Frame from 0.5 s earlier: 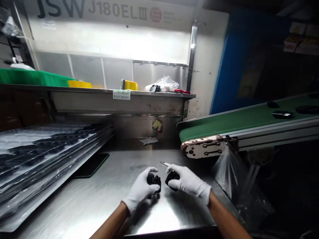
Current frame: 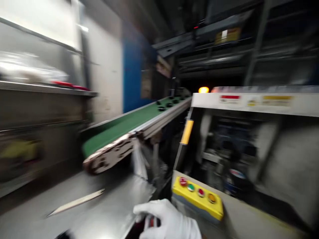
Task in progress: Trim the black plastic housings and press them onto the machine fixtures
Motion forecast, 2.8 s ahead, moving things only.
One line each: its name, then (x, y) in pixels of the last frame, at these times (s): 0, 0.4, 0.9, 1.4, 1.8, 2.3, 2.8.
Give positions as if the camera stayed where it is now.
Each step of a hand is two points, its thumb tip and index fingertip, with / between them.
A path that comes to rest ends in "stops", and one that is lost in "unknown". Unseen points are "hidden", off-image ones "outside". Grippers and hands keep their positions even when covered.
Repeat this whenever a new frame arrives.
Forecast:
black plastic housing: hidden (229, 141) (230, 138) (231, 137) (230, 116) (190, 215) hidden
black plastic housing: hidden (253, 146) (252, 143) (253, 143) (252, 144) (211, 170) (134, 218)
right hand: outside/(137, 212) (254, 142)/(252, 142) (242, 141)/(243, 143) stops

